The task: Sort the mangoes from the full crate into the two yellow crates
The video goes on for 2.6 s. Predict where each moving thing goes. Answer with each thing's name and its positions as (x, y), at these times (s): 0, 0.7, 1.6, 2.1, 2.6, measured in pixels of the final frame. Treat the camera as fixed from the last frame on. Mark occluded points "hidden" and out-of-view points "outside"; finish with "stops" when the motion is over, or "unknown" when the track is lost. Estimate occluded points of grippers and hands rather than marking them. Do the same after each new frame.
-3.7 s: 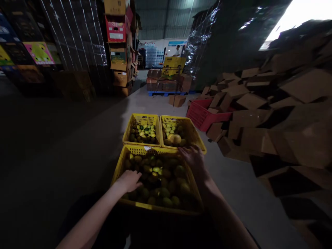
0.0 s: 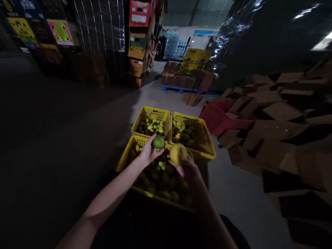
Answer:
small green mango: (159, 142) (161, 149) (159, 143) (158, 140) (156, 140)

